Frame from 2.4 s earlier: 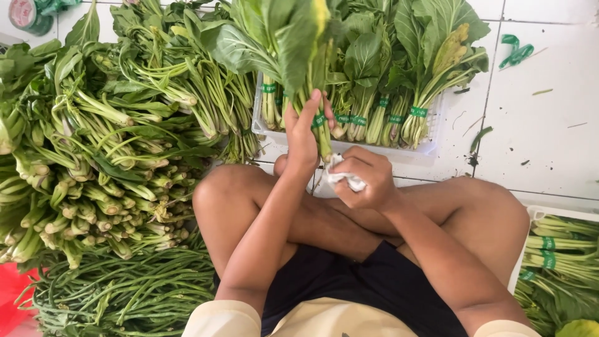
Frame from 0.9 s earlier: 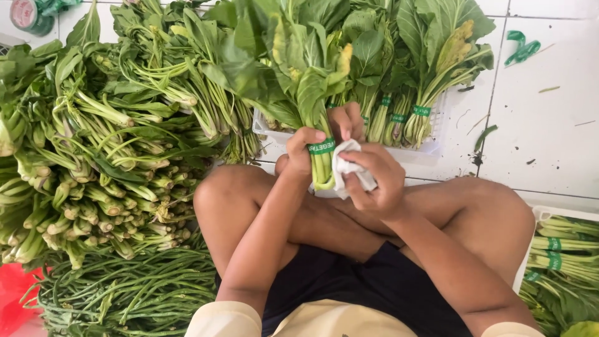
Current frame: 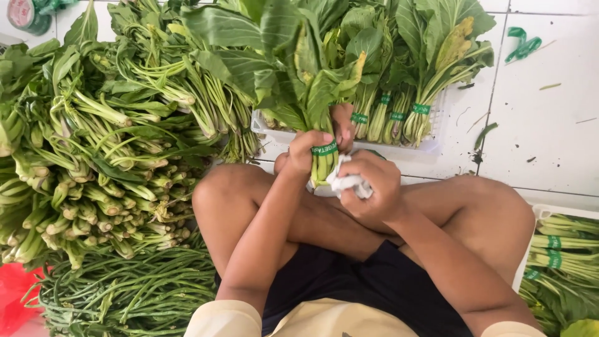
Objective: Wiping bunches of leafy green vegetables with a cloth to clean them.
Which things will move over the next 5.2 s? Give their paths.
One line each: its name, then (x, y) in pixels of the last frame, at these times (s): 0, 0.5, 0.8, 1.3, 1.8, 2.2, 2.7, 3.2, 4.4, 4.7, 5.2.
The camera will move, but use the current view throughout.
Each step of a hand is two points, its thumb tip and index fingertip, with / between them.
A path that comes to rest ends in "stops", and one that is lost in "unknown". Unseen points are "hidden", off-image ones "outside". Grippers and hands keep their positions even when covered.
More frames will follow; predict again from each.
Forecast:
dark green leafy bunch with yellow-tipped leaf: (298, 77) (299, 76) (299, 79) (276, 72) (276, 71) (274, 74) (281, 72) (291, 73) (285, 62) (299, 82) (302, 214)
white cloth: (350, 180) (351, 180) (355, 160) (336, 186) (340, 165) (346, 153) (367, 134) (341, 137) (346, 156) (369, 184) (340, 333)
left hand: (331, 139)/(346, 136) (332, 142)/(348, 138) (340, 138)/(359, 131) (322, 118)/(332, 112) (326, 114)/(325, 103) (330, 114)/(328, 104) (324, 107)/(326, 103) (331, 94)/(327, 95) (300, 100)/(319, 96) (306, 142)/(326, 137) (307, 271)/(316, 224)
right hand: (339, 180)/(337, 175) (347, 179)/(339, 178) (358, 161)/(348, 150) (333, 188)/(326, 183) (334, 171)/(331, 171) (349, 159)/(338, 151) (387, 125)/(388, 117) (337, 155)/(337, 134) (342, 166)/(340, 152) (379, 174)/(381, 160) outside/(345, 320)

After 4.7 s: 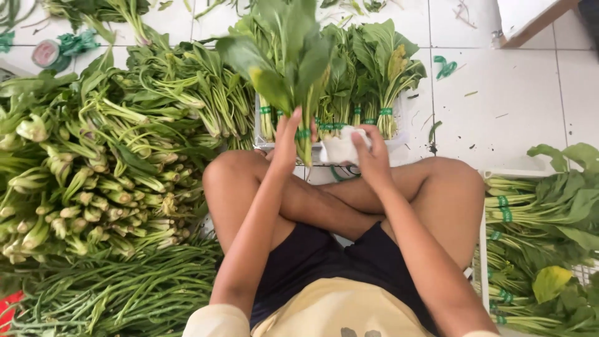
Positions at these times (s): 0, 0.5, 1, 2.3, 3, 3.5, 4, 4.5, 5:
dark green leafy bunch with yellow-tipped leaf: (290, 70) (297, 158) (268, 188) (338, 122) outside outside (339, 3) outside outside
white cloth: (343, 146) (334, 215) (319, 296) (381, 216) (330, 46) (334, 76) (353, 60) (368, 57) (370, 61)
left hand: (297, 111)/(309, 114) (303, 203)/(307, 174) (276, 268)/(283, 221) (342, 189)/(344, 149) (279, 40)/(279, 36) (288, 45)/(284, 45) (321, 58)/(312, 52) (325, 57)/(312, 45) (327, 50)/(318, 28)
right hand: (350, 134)/(350, 129) (323, 232)/(337, 200) (331, 312)/(328, 293) (373, 225)/(377, 210) (338, 79)/(356, 19) (335, 99)/(335, 84) (341, 74)/(351, 54) (359, 71)/(365, 59) (361, 74)/(369, 63)

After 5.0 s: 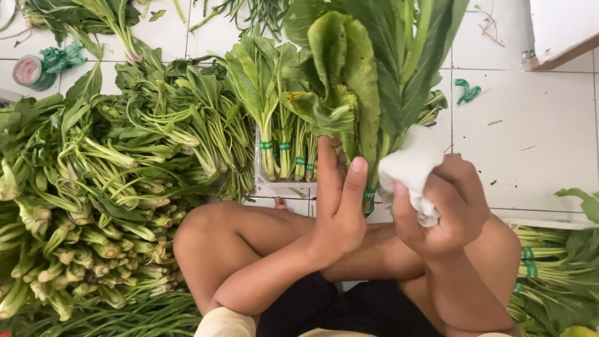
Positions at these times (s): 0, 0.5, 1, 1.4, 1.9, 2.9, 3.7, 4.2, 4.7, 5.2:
dark green leafy bunch with yellow-tipped leaf: (374, 82) (389, 84) (375, 88) (333, 84) (325, 84) (322, 81) (324, 83) (355, 89) (330, 87) (346, 88)
white cloth: (412, 170) (421, 162) (398, 174) (366, 198) (379, 186) (351, 194) (369, 199) (399, 196) (378, 206) (379, 205)
left hand: (359, 165)/(345, 122) (369, 169)/(363, 126) (344, 156)/(345, 129) (330, 144)/(333, 118) (337, 137)/(326, 117) (329, 134)/(320, 117) (323, 140)/(321, 115) (354, 159)/(337, 107) (324, 142)/(334, 118) (327, 148)/(335, 148)
right hand: (398, 183)/(411, 175) (401, 180)/(415, 174) (369, 199)/(374, 189) (360, 232)/(353, 209) (370, 193)/(373, 183) (356, 214)/(353, 194) (362, 210)/(368, 195) (391, 202)/(400, 188) (368, 216)/(374, 206) (364, 216)/(362, 203)

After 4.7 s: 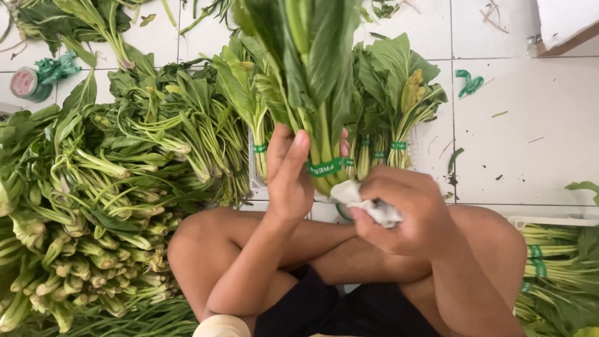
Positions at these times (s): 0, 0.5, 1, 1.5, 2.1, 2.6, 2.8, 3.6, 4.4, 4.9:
dark green leafy bunch with yellow-tipped leaf: (309, 80) (327, 79) (318, 84) (360, 100) (457, 123) (584, 284) (583, 291) (550, 281) (540, 270) (568, 273)
white cloth: (365, 202) (368, 201) (365, 199) (397, 183) (482, 233) outside (555, 331) (542, 301) (543, 293) (553, 332)
left hand: (305, 138)/(316, 111) (309, 144)/(319, 143) (287, 145)/(328, 134) (305, 144)/(368, 175) (453, 229)/(462, 225) outside outside (539, 274)/(555, 265) (528, 263)/(556, 264) (590, 297)/(588, 287)
right hand: (356, 213)/(361, 203) (354, 212)/(350, 199) (352, 208)/(347, 193) (394, 159)/(376, 131) (472, 205)/(493, 182) outside/(580, 319) (597, 314)/(556, 321) (569, 295)/(571, 294) (576, 275)/(537, 303) (570, 321)/(563, 318)

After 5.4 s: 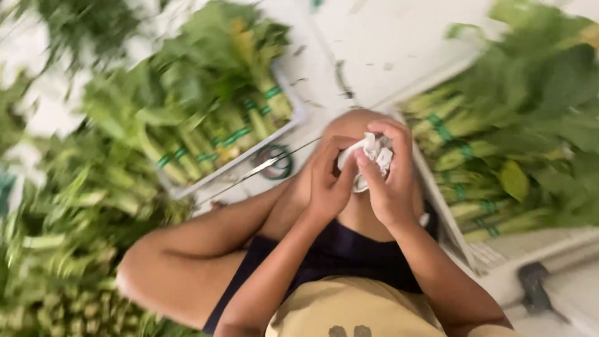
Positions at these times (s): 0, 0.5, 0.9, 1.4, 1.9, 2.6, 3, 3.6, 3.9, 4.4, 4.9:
white cloth: (368, 159) (240, 112) (237, 139) (213, 144) (218, 146) (208, 149) (210, 151) (203, 169) (195, 173) (175, 172) (180, 175)
light green leafy bunch with speckled leaf: (126, 122) (126, 122) (126, 122) (134, 136) (137, 134) (126, 133) (132, 128) (136, 126) (128, 127) (118, 125) (99, 130)
left hand: (359, 154)/(364, 147) (181, 128)/(185, 125) (195, 132)/(196, 138) (164, 152)/(145, 163) (156, 149)/(142, 150) (143, 143)/(120, 145) (147, 133)/(125, 133) (154, 124)/(140, 134) (134, 123)/(161, 121) (134, 122)/(153, 127) (114, 136)/(142, 135)
right hand: (355, 151)/(369, 123) (236, 113)/(234, 102) (215, 137)/(231, 140) (221, 144)/(201, 129) (218, 146)/(210, 135) (207, 147)/(201, 139) (209, 149)/(200, 143) (179, 159)/(192, 162) (177, 152)/(181, 163) (158, 154)/(176, 167) (166, 165)/(178, 173)

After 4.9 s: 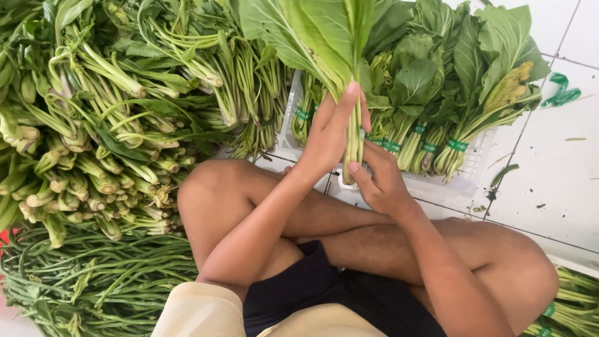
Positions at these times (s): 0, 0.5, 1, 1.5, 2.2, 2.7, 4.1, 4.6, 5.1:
white cloth: (352, 178) (385, 165) (396, 169) (401, 169) (410, 172) (413, 166) (409, 172) (404, 179) (403, 183)
light green leafy bunch with speckled leaf: (332, 56) (334, 60) (342, 62) (355, 63) (356, 66) (361, 63) (352, 63) (367, 62) (378, 65)
left hand: (348, 87)/(364, 107) (357, 101)/(375, 105) (373, 122)/(385, 109) (374, 129)/(383, 106) (373, 146)/(382, 107) (383, 148)/(387, 104) (380, 137)/(383, 97) (390, 141)/(388, 102) (399, 143)/(401, 104)
right hand: (353, 159)/(346, 168) (366, 151)/(377, 138) (381, 143)/(382, 141) (385, 144)/(383, 145) (390, 144)/(394, 146) (395, 144)/(395, 142) (393, 151)/(391, 148) (414, 136)/(403, 133) (389, 141)/(380, 142)

